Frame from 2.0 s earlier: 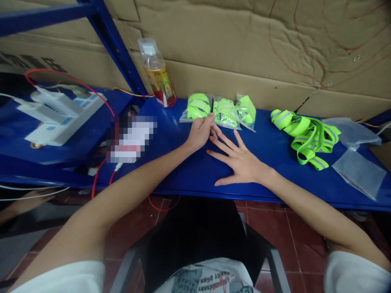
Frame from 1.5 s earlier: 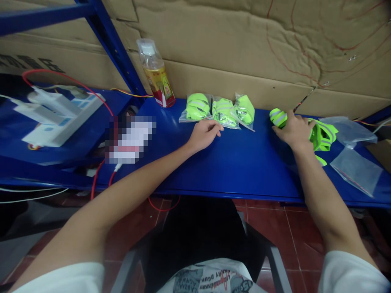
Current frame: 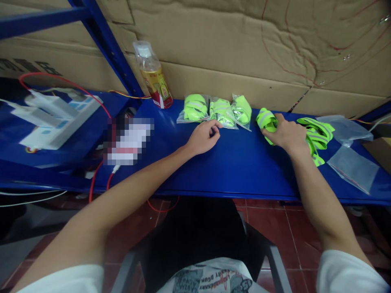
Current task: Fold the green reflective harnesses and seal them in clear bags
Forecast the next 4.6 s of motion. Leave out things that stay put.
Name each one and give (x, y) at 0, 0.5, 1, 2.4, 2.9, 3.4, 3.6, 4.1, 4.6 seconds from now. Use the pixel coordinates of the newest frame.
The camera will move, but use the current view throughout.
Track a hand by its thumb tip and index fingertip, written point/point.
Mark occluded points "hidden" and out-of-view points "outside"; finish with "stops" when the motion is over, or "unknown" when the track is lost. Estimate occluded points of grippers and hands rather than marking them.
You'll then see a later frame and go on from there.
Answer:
green reflective harness: (272, 127) (252, 122) (231, 138) (259, 148) (262, 146) (220, 138) (218, 149) (225, 157) (230, 148)
left hand: (216, 133)/(222, 130) (227, 127)/(230, 124) (219, 113)/(217, 122) (225, 155)/(230, 142) (224, 155)/(230, 143) (201, 105)/(197, 98) (213, 113)/(211, 111) (224, 149)/(224, 129) (208, 102)/(206, 109)
right hand: (262, 130)/(275, 121) (259, 112)/(249, 112) (241, 133)/(242, 134) (282, 107)/(288, 117) (293, 107)/(290, 112) unknown

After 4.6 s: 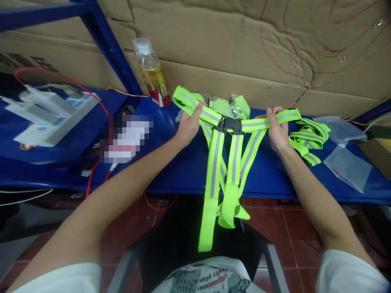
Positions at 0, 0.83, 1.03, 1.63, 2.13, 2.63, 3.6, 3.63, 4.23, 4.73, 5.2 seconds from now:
green reflective harness: (228, 146) (230, 145) (230, 145) (226, 147) (224, 155) (227, 159) stops
left hand: (206, 101)/(205, 108) (212, 104)/(198, 105) (213, 115)/(198, 100) (209, 114)/(209, 106) (214, 128)/(219, 129) (225, 146)/(228, 135) (224, 147)/(228, 138) (224, 147)/(229, 136) (230, 148)/(229, 138) (227, 145)/(223, 138) (221, 146)/(220, 141)
right hand: (267, 107)/(273, 116) (277, 99)/(266, 112) (279, 97)/(266, 113) (248, 125)/(254, 117) (245, 127)/(245, 132) (228, 138)/(244, 135) (232, 142)/(244, 137) (232, 142)/(243, 137) (231, 148)/(237, 145) (230, 151)/(240, 145) (232, 153)/(240, 144)

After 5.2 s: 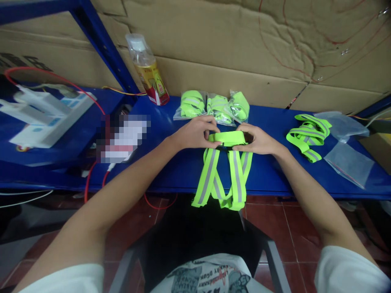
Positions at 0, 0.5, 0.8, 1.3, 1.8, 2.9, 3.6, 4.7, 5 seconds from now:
green reflective harness: (227, 155) (229, 155) (228, 155) (229, 155) (230, 155) (230, 150) (226, 147) (218, 134) (219, 143)
left hand: (220, 144)/(219, 139) (221, 141)/(225, 134) (220, 153)/(223, 143) (220, 150)/(218, 143) (221, 139)/(220, 132) (219, 132)/(222, 127) (218, 126)/(220, 112) (211, 108)/(212, 101) (217, 121)/(217, 109)
right hand: (231, 151)/(239, 142) (231, 150)/(239, 146) (232, 139)/(243, 144) (234, 144)/(243, 144) (233, 145)/(246, 141) (233, 139)/(240, 125) (234, 139)/(238, 125) (241, 166)/(216, 143) (243, 129)/(239, 110)

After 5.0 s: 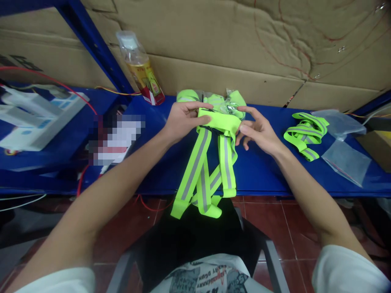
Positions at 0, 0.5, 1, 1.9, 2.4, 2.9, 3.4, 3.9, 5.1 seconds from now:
green reflective harness: (216, 142) (220, 145) (222, 148) (222, 148) (222, 150) (224, 151) (222, 141) (222, 143) (221, 138)
left hand: (213, 121)/(213, 108) (220, 132)/(220, 114) (217, 138)/(218, 134) (214, 139)/(218, 125) (216, 141)/(213, 130) (211, 145)/(214, 137) (214, 141)/(216, 117) (211, 136)/(210, 130) (211, 147)/(218, 129)
right hand: (239, 129)/(236, 109) (230, 135)/(233, 122) (231, 141)/(235, 136) (228, 144)/(231, 129) (226, 146)/(231, 142) (229, 146)/(230, 138) (231, 142)/(235, 126) (228, 149)/(233, 134) (230, 147)/(233, 125)

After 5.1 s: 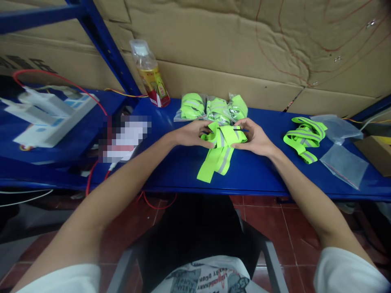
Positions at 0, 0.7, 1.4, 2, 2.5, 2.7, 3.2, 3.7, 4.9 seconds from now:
green reflective harness: (223, 140) (225, 128) (222, 130) (231, 127) (223, 129) (224, 128) (221, 119) (222, 126) (219, 131)
clear plastic bag: (337, 129) (337, 129) (337, 129) (337, 129) (337, 129) (337, 129) (337, 129) hidden (252, 110)
left hand: (213, 148)/(220, 131) (222, 135)/(222, 119) (229, 132)/(225, 119) (230, 139)/(231, 133) (230, 133)/(229, 123) (230, 134)/(227, 123) (226, 126)/(219, 118) (227, 130)/(221, 123) (222, 135)/(215, 123)
right hand: (231, 148)/(235, 128) (231, 138)/(239, 116) (230, 143)/(234, 118) (229, 134)/(240, 119) (224, 147)/(229, 128) (227, 138)/(230, 123) (251, 118)/(243, 125) unknown

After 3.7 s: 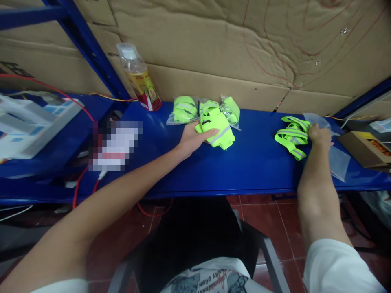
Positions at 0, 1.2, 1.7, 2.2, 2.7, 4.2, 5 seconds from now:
green reflective harness: (216, 128) (213, 133) (221, 150) (215, 156) (215, 155) (211, 144) (215, 139)
clear plastic bag: hidden (244, 112) (235, 113) (236, 111) (232, 113) (232, 109) (240, 90)
left hand: (220, 132)/(214, 125) (216, 137)/(209, 125) (219, 155)/(224, 143) (215, 159)/(223, 133) (216, 158)/(224, 131) (216, 146)/(212, 124) (218, 143)/(216, 128)

